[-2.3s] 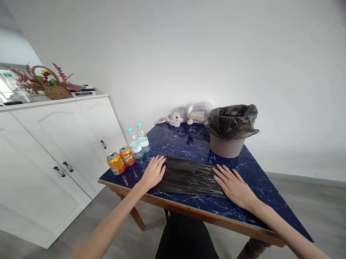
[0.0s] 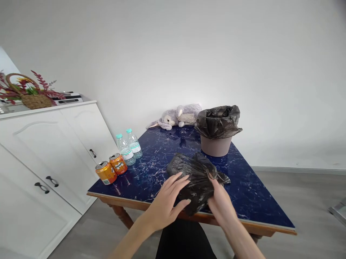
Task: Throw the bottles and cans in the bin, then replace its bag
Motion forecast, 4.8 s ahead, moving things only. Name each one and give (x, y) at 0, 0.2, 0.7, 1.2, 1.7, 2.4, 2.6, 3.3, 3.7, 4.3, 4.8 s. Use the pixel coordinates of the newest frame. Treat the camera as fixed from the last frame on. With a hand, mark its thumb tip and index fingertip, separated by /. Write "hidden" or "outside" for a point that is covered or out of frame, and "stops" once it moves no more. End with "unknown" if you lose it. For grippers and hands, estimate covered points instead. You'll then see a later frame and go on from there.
folded black trash bag: (196, 180) (202, 183) (205, 185) (206, 188) (217, 182) (217, 171) (220, 168) (223, 171) stops
left hand: (187, 201)/(192, 182) (198, 193)/(204, 177) (189, 197)/(192, 180) (183, 199)/(191, 191) (213, 196)/(219, 177) (182, 178)/(187, 167) (171, 176)/(172, 167) (167, 178)/(169, 171) stops
right hand: (212, 172)/(203, 168) (232, 174)/(245, 162) (200, 199)/(202, 177) (223, 200)/(218, 185) (209, 197)/(210, 175) (214, 183)/(214, 171) (221, 179)/(219, 168) (215, 186)/(209, 190) (210, 187)/(206, 190) stops

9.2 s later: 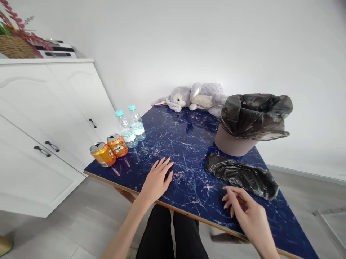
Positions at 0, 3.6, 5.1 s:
left hand: (172, 173)/(175, 163) (168, 171)/(172, 164) (128, 112)/(128, 105)
right hand: (228, 192)/(225, 190) (270, 252)/(246, 223) (220, 167)/(218, 153)

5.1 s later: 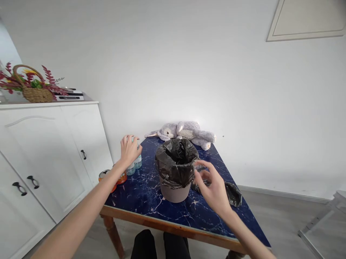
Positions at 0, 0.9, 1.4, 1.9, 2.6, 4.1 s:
water bottle with teal cap: (137, 155) (171, 137) (170, 155) hidden hidden hidden
water bottle with teal cap: (130, 163) (130, 163) (130, 163) (130, 163) (128, 162) (171, 154)
left hand: (139, 146)/(139, 140) (170, 127)/(174, 121) (173, 157)/(173, 154) (170, 167)/(162, 141) (130, 149)/(128, 141) (171, 151)/(173, 142)
right hand: (195, 173)/(195, 167) (203, 150)/(201, 146) (181, 147)/(183, 145) stops

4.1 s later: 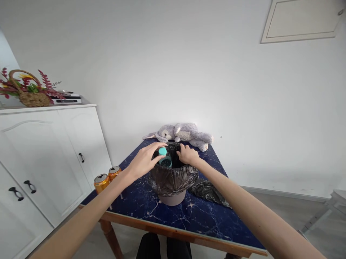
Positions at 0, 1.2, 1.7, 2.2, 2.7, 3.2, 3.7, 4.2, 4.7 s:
orange soda can: (102, 184) (102, 184) (99, 189) (160, 149) (167, 151) (174, 154) (178, 163) stops
left hand: (166, 155)/(168, 146) (117, 165)/(113, 159) (104, 181)/(101, 175) (160, 151)/(156, 131) (166, 155)/(169, 142) (171, 158)/(178, 149) (173, 165)/(179, 156) (122, 164)/(120, 158) (120, 169)/(109, 160)
right hand: (178, 152)/(181, 147) (179, 153)/(182, 147) (179, 154)/(182, 148) (179, 151)/(178, 147) (181, 151)/(176, 143) (181, 151)/(178, 143) (182, 139)/(178, 146) (205, 180)/(200, 175) (204, 204)/(200, 204)

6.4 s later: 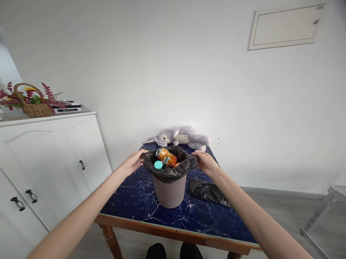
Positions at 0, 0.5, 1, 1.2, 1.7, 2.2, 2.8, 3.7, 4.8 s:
mauve plastic bin: (170, 185) (170, 185) (170, 185) (170, 185) (170, 185) (170, 185) (170, 185) (171, 177) (177, 161)
black bin liner: (170, 168) (169, 152) (169, 147) (170, 144) (171, 144) (173, 144) (171, 140) (166, 144) (165, 221)
water bottle with teal cap: (159, 165) (157, 157) (165, 160) (168, 154) (172, 157) (175, 160) (173, 160) hidden hidden
orange soda can: (167, 157) (163, 151) (165, 151) (165, 149) (166, 150) hidden hidden hidden hidden
left hand: (150, 151)/(149, 153) (144, 134)/(142, 135) (141, 134)/(140, 131) (139, 133)/(139, 128) (152, 135)/(150, 133) (167, 149)/(162, 139) (172, 147)/(168, 146) (158, 123)/(159, 129) (165, 177)/(163, 166)
right hand: (191, 153)/(195, 153) (193, 125)/(197, 120) (200, 123)/(205, 118) (201, 120)/(205, 116) (184, 110)/(188, 105) (181, 111)/(185, 106) (174, 110)/(180, 110) (180, 152)/(187, 151) (155, 191)/(154, 158)

